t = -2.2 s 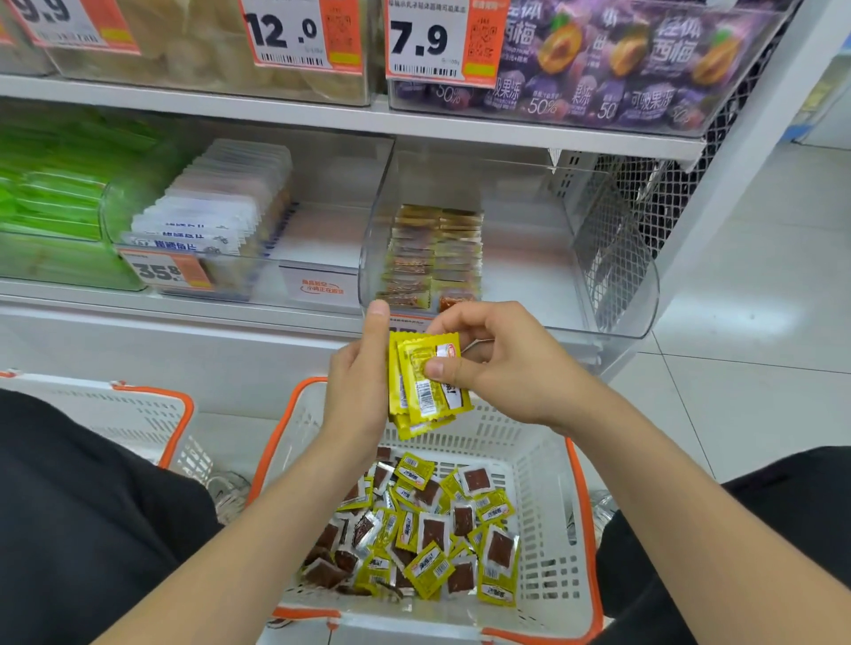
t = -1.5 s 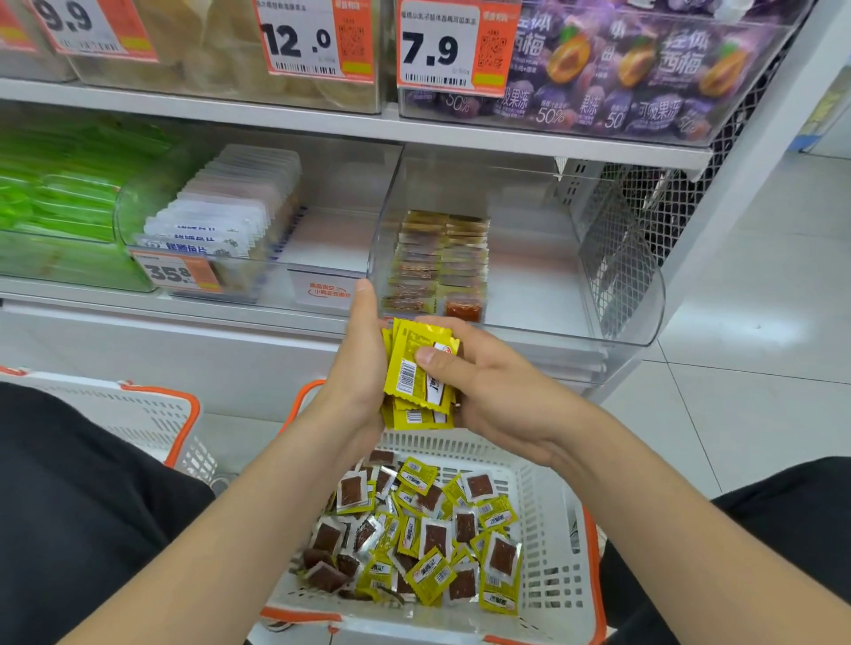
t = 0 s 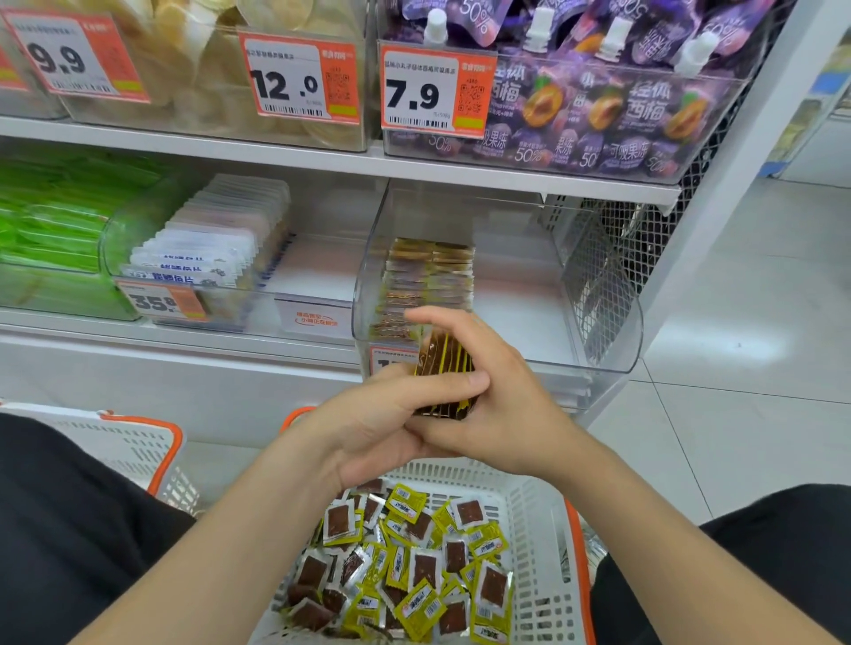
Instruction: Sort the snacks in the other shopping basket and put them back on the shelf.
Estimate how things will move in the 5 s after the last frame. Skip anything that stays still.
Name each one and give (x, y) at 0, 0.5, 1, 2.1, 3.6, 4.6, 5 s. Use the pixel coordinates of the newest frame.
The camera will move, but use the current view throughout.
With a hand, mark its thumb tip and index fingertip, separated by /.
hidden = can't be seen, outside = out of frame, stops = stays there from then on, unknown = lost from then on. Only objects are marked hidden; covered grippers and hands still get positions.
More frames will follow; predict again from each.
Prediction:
stack of yellow snack packets: (444, 372) (450, 367) (495, 316) (457, 342) hidden hidden hidden
left hand: (480, 386)/(492, 379) (486, 330)/(481, 367) (437, 335)/(440, 308) (428, 326)/(435, 334) (350, 520)/(352, 529) (356, 521)/(360, 513) (354, 520)/(360, 511)
right hand: (413, 421)/(412, 313) (458, 398)/(438, 328) (502, 336)/(488, 295) (456, 363)/(468, 354) (480, 501)/(477, 505) (420, 576)/(390, 555) (395, 545)/(407, 537)

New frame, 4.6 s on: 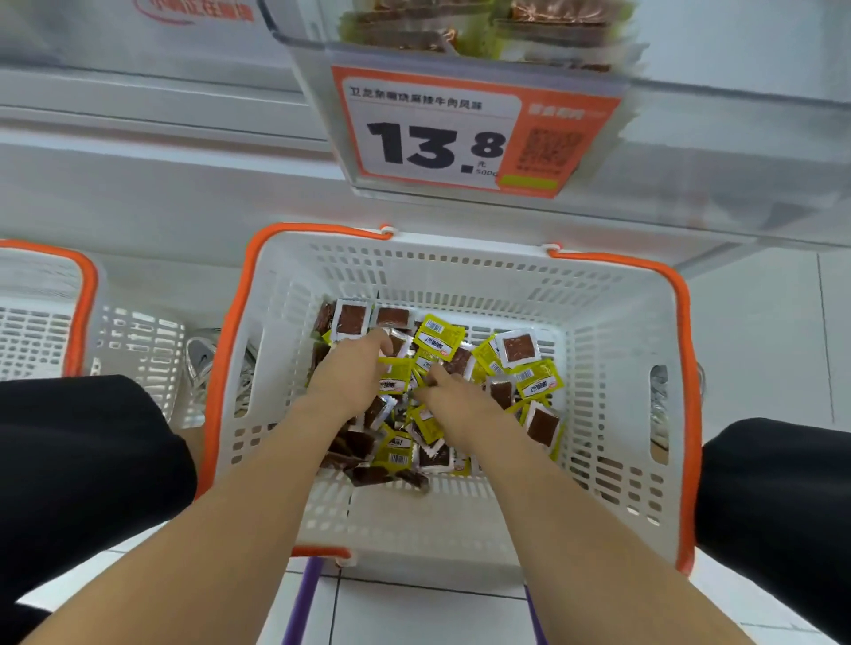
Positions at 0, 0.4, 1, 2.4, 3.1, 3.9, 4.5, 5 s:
stack of yellow snack packets: hidden (405, 366) (400, 343) (441, 321) (431, 347) (461, 344) (436, 379) (483, 306)
left hand: (379, 363)/(384, 354) (376, 365)/(383, 352) (363, 341)/(363, 346) (407, 316)/(423, 300) (406, 387)/(433, 286) (398, 306)/(439, 259) (414, 380)/(469, 304) (421, 350)/(443, 258)
right hand: (459, 419)/(423, 394) (429, 391)/(443, 383) (451, 365)/(448, 325) (469, 323)/(461, 302) (483, 336)/(498, 317) (520, 346)/(522, 300) (515, 310)/(476, 299) (560, 293)/(554, 290)

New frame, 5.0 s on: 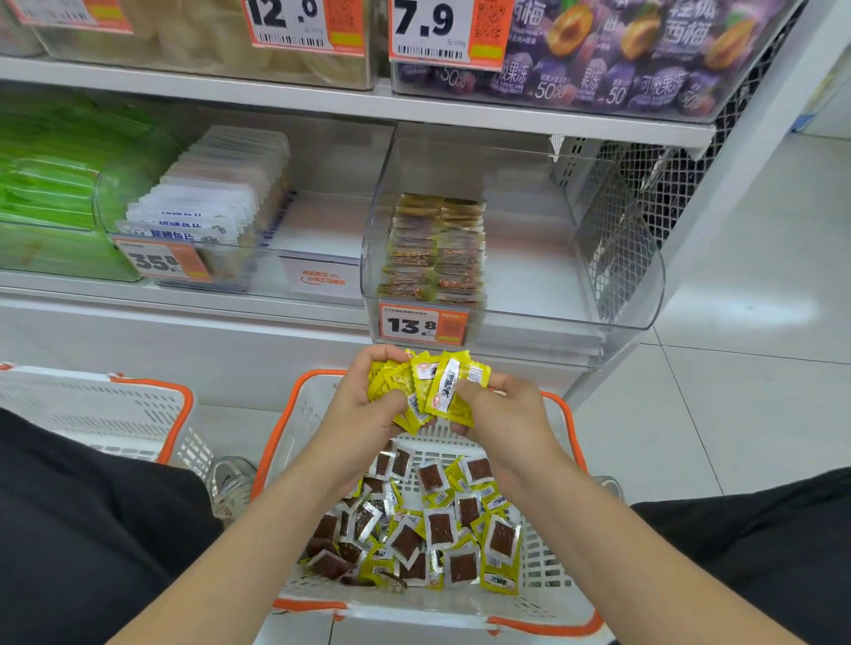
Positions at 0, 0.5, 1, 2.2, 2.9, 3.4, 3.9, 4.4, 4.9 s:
stack of yellow snack packets: (428, 387) (416, 392) (420, 388) (422, 387) (419, 381) (500, 248) (515, 243) (505, 235) (501, 231)
left hand: (402, 407)/(411, 364) (401, 364)/(407, 353) (402, 365)/(409, 344) (411, 351)/(426, 342) (403, 367)/(422, 359) (467, 228)/(472, 255) (488, 279)/(472, 254) (485, 280)/(477, 241) (477, 283)/(474, 241)
right hand: (460, 382)/(460, 383) (445, 386)/(444, 381) (449, 389)/(442, 368) (438, 370)/(419, 365) (451, 410)/(416, 343) (496, 277)/(518, 242) (509, 247)/(524, 235) (493, 247)/(536, 213) (502, 239)/(522, 242)

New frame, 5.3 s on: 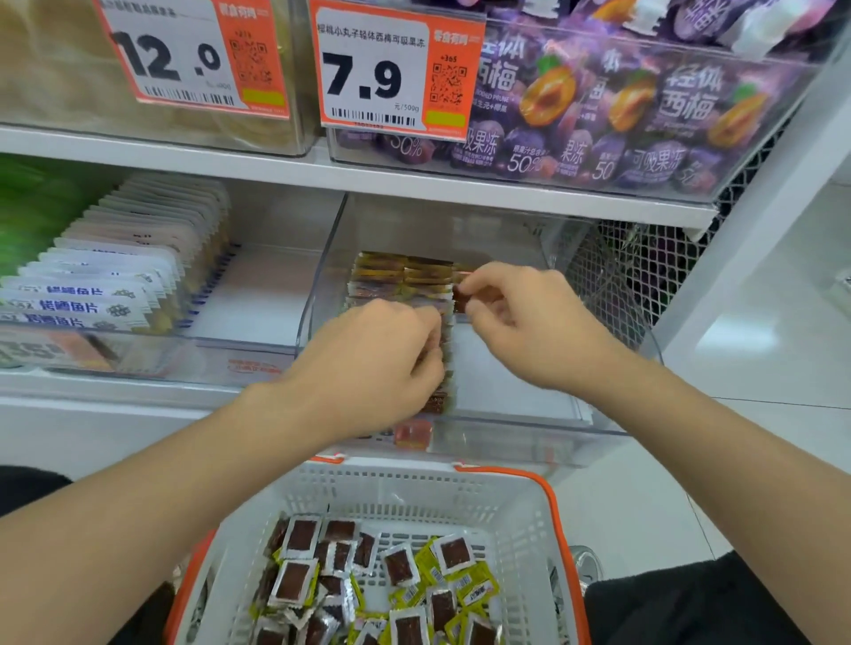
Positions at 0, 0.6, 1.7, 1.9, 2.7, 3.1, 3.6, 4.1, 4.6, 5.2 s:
stack of yellow snack packets: hidden hidden hidden hidden (383, 555) (374, 543) (384, 539) (385, 550) (369, 548) (403, 512)
left hand: (442, 351)/(431, 359) (357, 608)/(353, 603) (373, 598)/(365, 551) (386, 615)/(371, 589) (366, 581)/(353, 536) (357, 573)/(363, 551) (382, 539)/(384, 508) (354, 583)/(387, 520) (355, 503)/(394, 539) (383, 545)/(404, 484)
right hand: (476, 299)/(466, 297) (503, 585)/(511, 601) (452, 565)/(451, 557) (430, 562)/(435, 551) (384, 560)/(410, 563) (374, 545)/(380, 551) (389, 552)/(392, 519) (387, 578)/(379, 498) (378, 592)/(364, 513) (432, 474)/(427, 463)

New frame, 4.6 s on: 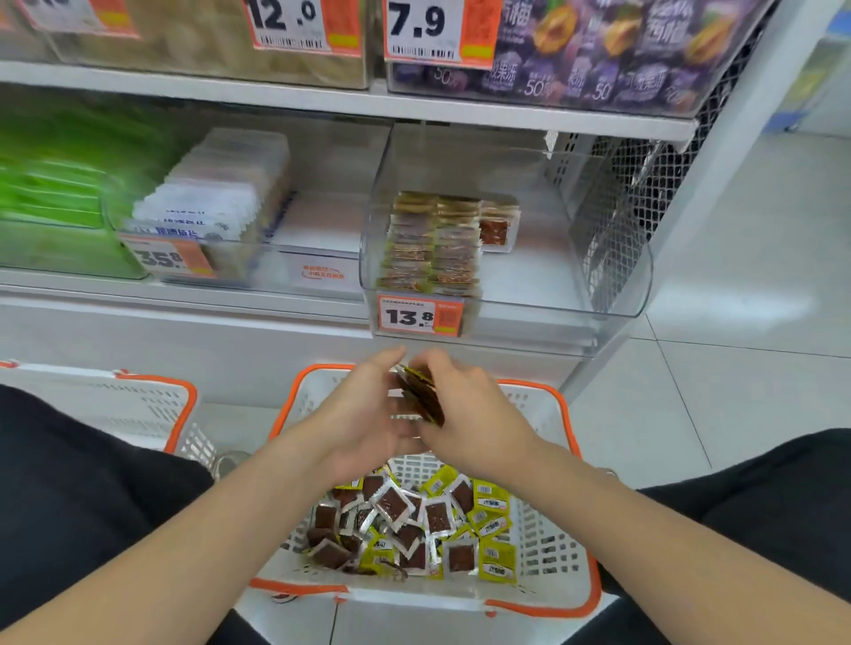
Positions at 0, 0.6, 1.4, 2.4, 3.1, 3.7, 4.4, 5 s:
stack of yellow snack packets: (418, 392) (443, 364) (435, 366) (444, 367) (444, 363) (431, 373) (428, 374) (432, 345)
left hand: (407, 359)/(436, 389) (428, 385)/(444, 344) (426, 356)/(435, 348) (448, 374)/(437, 336) (441, 368)/(443, 325) (413, 377)/(430, 347) (418, 336)/(408, 335) (429, 352)/(422, 304)
right hand: (424, 422)/(413, 370) (464, 340)/(460, 330) (478, 357)/(482, 347) (473, 346)/(453, 355) (471, 348)/(452, 358) (472, 354)/(453, 315) (439, 380)/(434, 365) (431, 355)/(435, 289)

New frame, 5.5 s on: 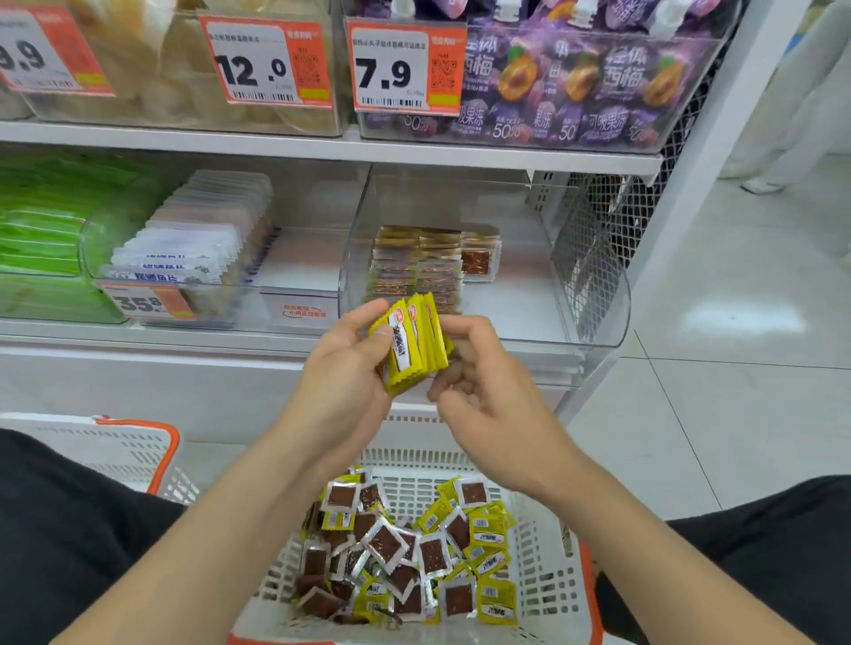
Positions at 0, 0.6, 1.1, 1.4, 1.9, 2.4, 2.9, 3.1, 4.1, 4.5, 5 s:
stack of yellow snack packets: (412, 342) (467, 268) (481, 280) (476, 275) (472, 275) (477, 274) (477, 275) (477, 275) hidden hidden hidden
left hand: (388, 332)/(393, 309) (429, 222)/(444, 272) (465, 303)/(448, 261) (466, 299)/(447, 259) (460, 302)/(448, 262) (447, 301)/(445, 298) (425, 426)/(403, 430) (372, 496)/(355, 511) (436, 518)/(451, 495) (449, 517)/(449, 503) (429, 527)/(433, 528)
right hand: (443, 390)/(427, 335) (462, 285)/(474, 253) (479, 286)/(497, 275) (475, 282)/(491, 269) (496, 297)/(502, 250) (481, 278)/(503, 259) (457, 319)/(444, 320) (442, 478)/(452, 495) (494, 551)/(494, 512) (505, 580)/(488, 550) (480, 568)/(480, 538)

